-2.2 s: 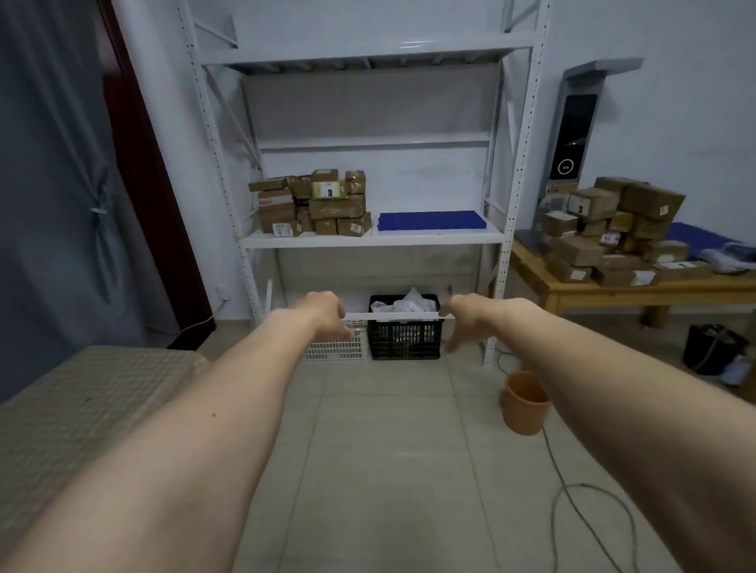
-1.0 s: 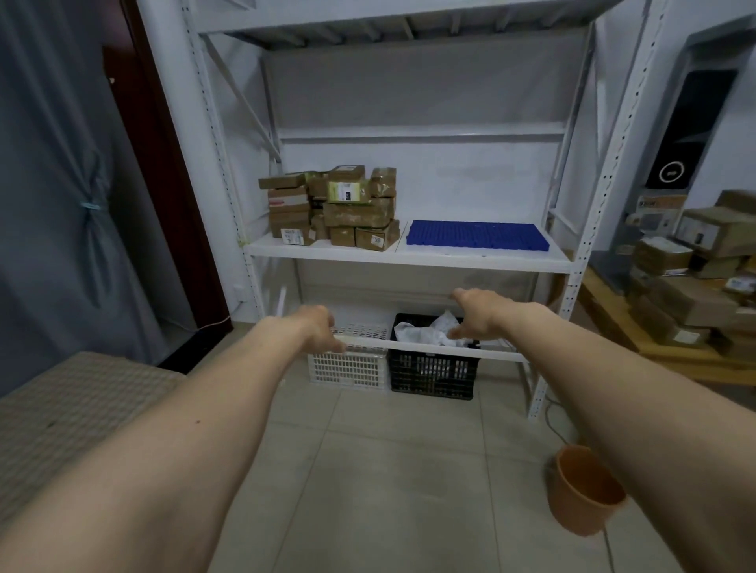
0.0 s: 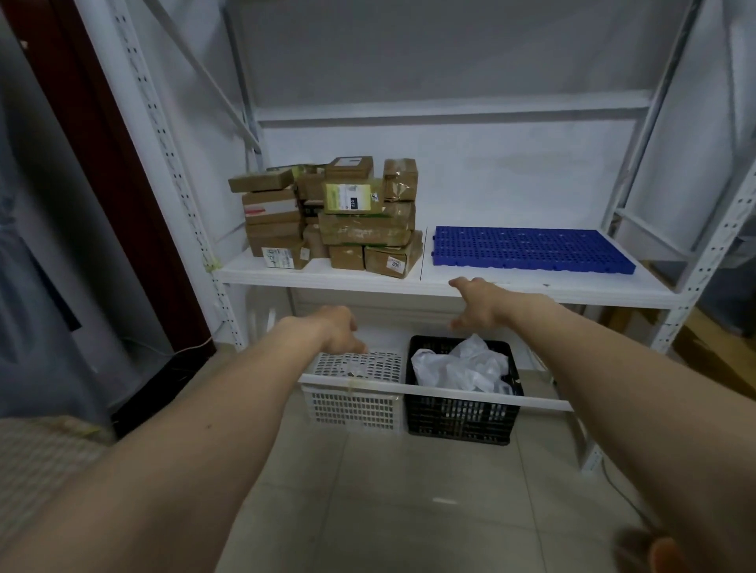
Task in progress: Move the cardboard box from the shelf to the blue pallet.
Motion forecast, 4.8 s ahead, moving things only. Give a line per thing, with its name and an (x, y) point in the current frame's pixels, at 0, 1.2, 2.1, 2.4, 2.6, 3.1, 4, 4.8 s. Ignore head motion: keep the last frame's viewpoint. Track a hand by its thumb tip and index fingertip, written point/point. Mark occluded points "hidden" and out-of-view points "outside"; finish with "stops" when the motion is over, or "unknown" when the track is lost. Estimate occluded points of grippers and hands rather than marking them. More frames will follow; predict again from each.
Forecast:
yellow-taped box with 220 label: (353, 196) (353, 196) (356, 193) (372, 193) (394, 190) (456, 193) (569, 230) (590, 227)
left hand: (368, 348)/(352, 325) (354, 237)/(347, 240) (354, 201)/(343, 195) (358, 200)/(362, 195) (374, 196)/(382, 193) (450, 178)/(446, 191) (569, 213)/(539, 216) (607, 228)/(576, 222)
right hand: (447, 327)/(450, 280) (402, 219)/(401, 212) (385, 210)/(380, 197) (403, 208)/(392, 201) (426, 206)/(416, 202) (485, 213)/(480, 193) (591, 238)/(592, 227) (615, 222)/(608, 227)

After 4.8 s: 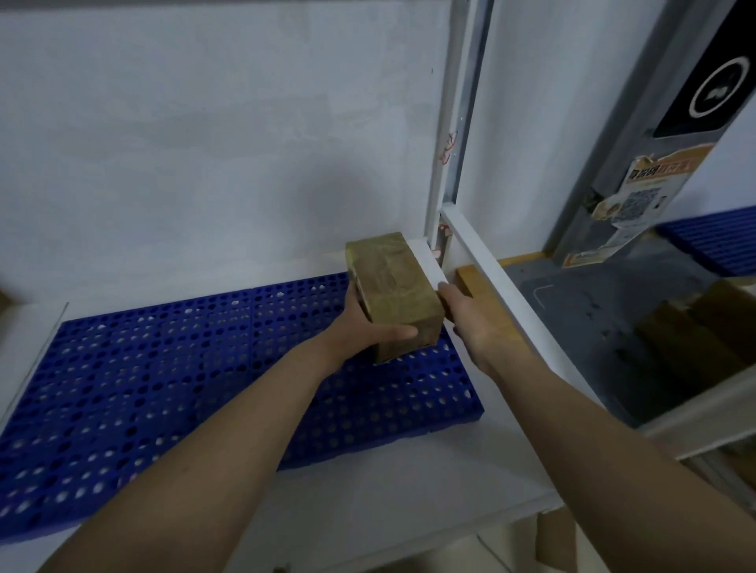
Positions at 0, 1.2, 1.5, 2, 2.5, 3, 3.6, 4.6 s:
long cardboard box with green tape: outside outside outside outside outside outside outside (115, 322)
left hand: (418, 332)/(367, 277) (95, 449)/(74, 443) outside outside outside outside outside outside/(1, 340)
right hand: (438, 287)/(426, 302) (143, 402)/(151, 353) outside outside outside outside (39, 456)/(57, 482) (211, 273)/(202, 290)

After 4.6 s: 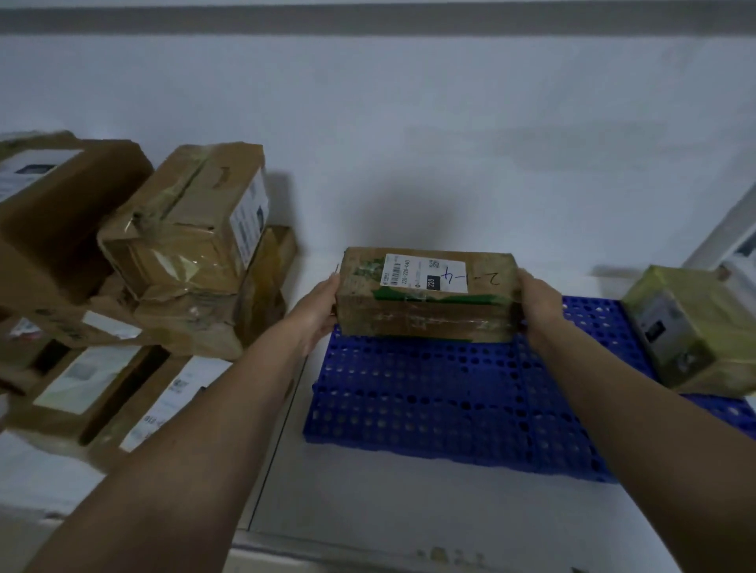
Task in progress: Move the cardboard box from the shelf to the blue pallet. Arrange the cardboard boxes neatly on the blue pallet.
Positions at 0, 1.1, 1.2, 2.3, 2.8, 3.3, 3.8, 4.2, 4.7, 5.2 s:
brown cardboard box with 070 label: (57, 213) (57, 213) (57, 213) (57, 213) (57, 213) (57, 213) (53, 214) (58, 215) outside (327, 300)
left hand: (337, 271)/(354, 286) (336, 265)/(358, 294) (338, 261)/(343, 283) (216, 484)/(202, 444) outside/(19, 569) outside outside outside outside (246, 406)/(197, 327)
right hand: (519, 273)/(508, 286) (499, 279)/(493, 302) (508, 270)/(509, 297) (293, 471)/(308, 392) (174, 551)/(202, 451) outside outside/(18, 225) outside/(20, 239) outside (378, 348)/(377, 338)

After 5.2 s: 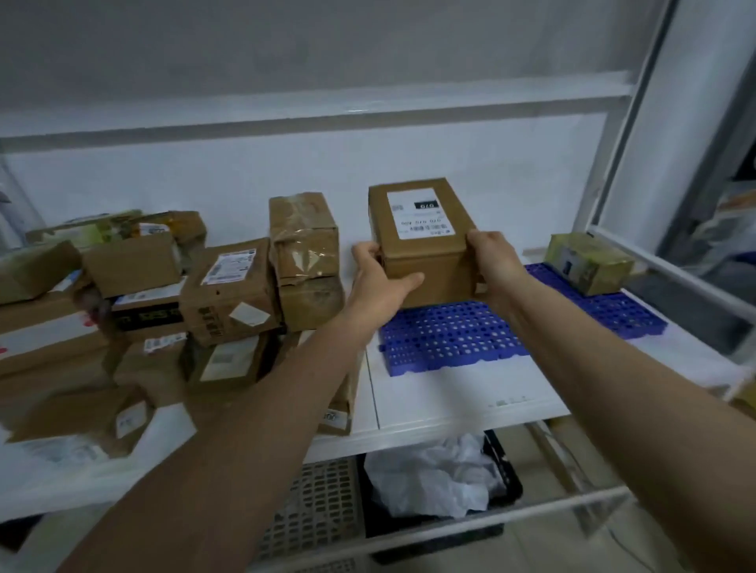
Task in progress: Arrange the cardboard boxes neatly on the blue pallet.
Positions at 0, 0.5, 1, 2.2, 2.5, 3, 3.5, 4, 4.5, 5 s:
brown cardboard box with 070 label: (424, 240) (422, 319) (419, 323) (434, 316) (433, 314) (431, 309) (439, 306) stops
cardboard box with handwritten 6-2-11 label: (232, 289) (232, 289) (232, 289) (232, 289) (232, 289) (232, 289) (232, 289) (232, 289) (224, 282) (198, 257)
left hand: (421, 272)/(383, 249) (429, 350)/(396, 320) (430, 355)/(392, 326) (404, 305)/(386, 299) (402, 304)/(384, 298) (393, 300)/(393, 303) (247, 328)/(247, 338) (149, 381)/(147, 383) (204, 314)/(182, 307) (205, 293)/(172, 277)
right hand: (471, 233)/(461, 241) (468, 312)/(463, 314) (465, 323)/(451, 324) (473, 297)/(479, 296) (470, 294)/(476, 295) (450, 291)/(450, 275) (291, 321)/(290, 325) (214, 322)/(244, 295) (226, 300)/(257, 276) (210, 286)/(198, 264)

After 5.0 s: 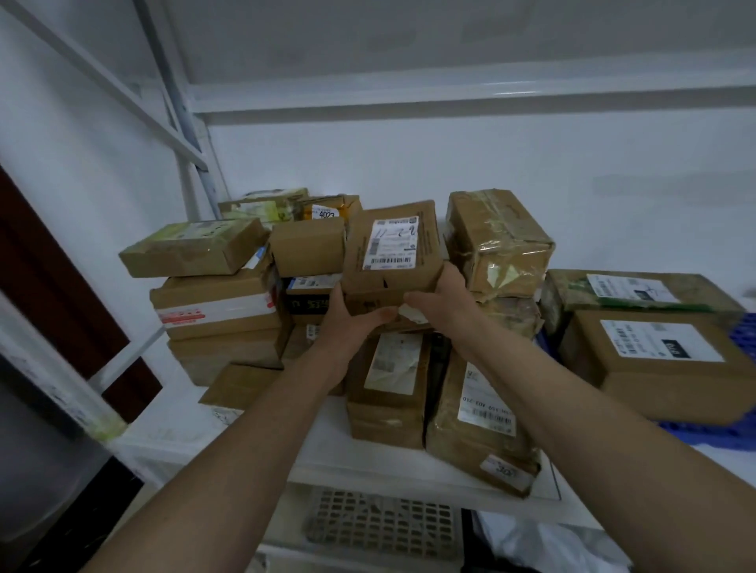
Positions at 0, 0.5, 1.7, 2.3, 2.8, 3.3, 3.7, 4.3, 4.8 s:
cardboard box with handwritten 6-2-11 label: (393, 260) (475, 181) outside outside outside outside outside outside outside
left hand: (401, 304)/(356, 274) (464, 283)/(393, 228) outside outside outside outside outside outside outside
right hand: (407, 297)/(400, 270) (505, 279)/(543, 213) outside outside outside outside outside outside outside

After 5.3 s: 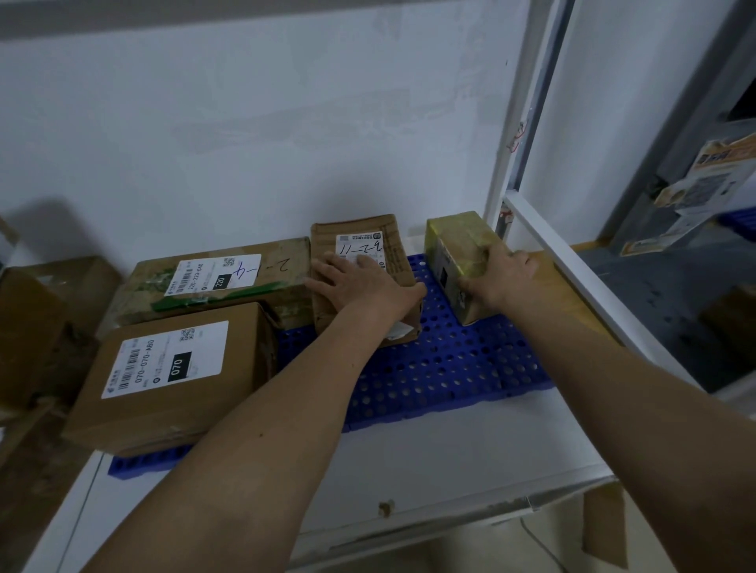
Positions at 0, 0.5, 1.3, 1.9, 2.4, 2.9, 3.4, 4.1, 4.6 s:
yellow-taped box with 220 label: (467, 263) (463, 265) (461, 261) (470, 290) (470, 291) (499, 311) (422, 366) (356, 366) (340, 368)
cardboard box with handwritten 6-2-11 label: (364, 276) (363, 275) (362, 275) (361, 274) (363, 278) (363, 271) (358, 265) (358, 265) (356, 258)
left hand: (426, 284)/(356, 254) (430, 290)/(387, 245) (430, 290)/(407, 243) (432, 275)/(406, 227) (411, 331)/(394, 252) (390, 307)/(389, 248) (285, 325)/(279, 285) (324, 408)/(292, 313) (356, 321)/(303, 282)
right hand: (454, 278)/(487, 249) (493, 270)/(469, 240) (506, 242)/(518, 234) (492, 255)/(524, 260) (449, 303)/(485, 256) (493, 334)/(506, 256) (450, 392)/(401, 301) (375, 385)/(375, 317) (369, 272)/(408, 256)

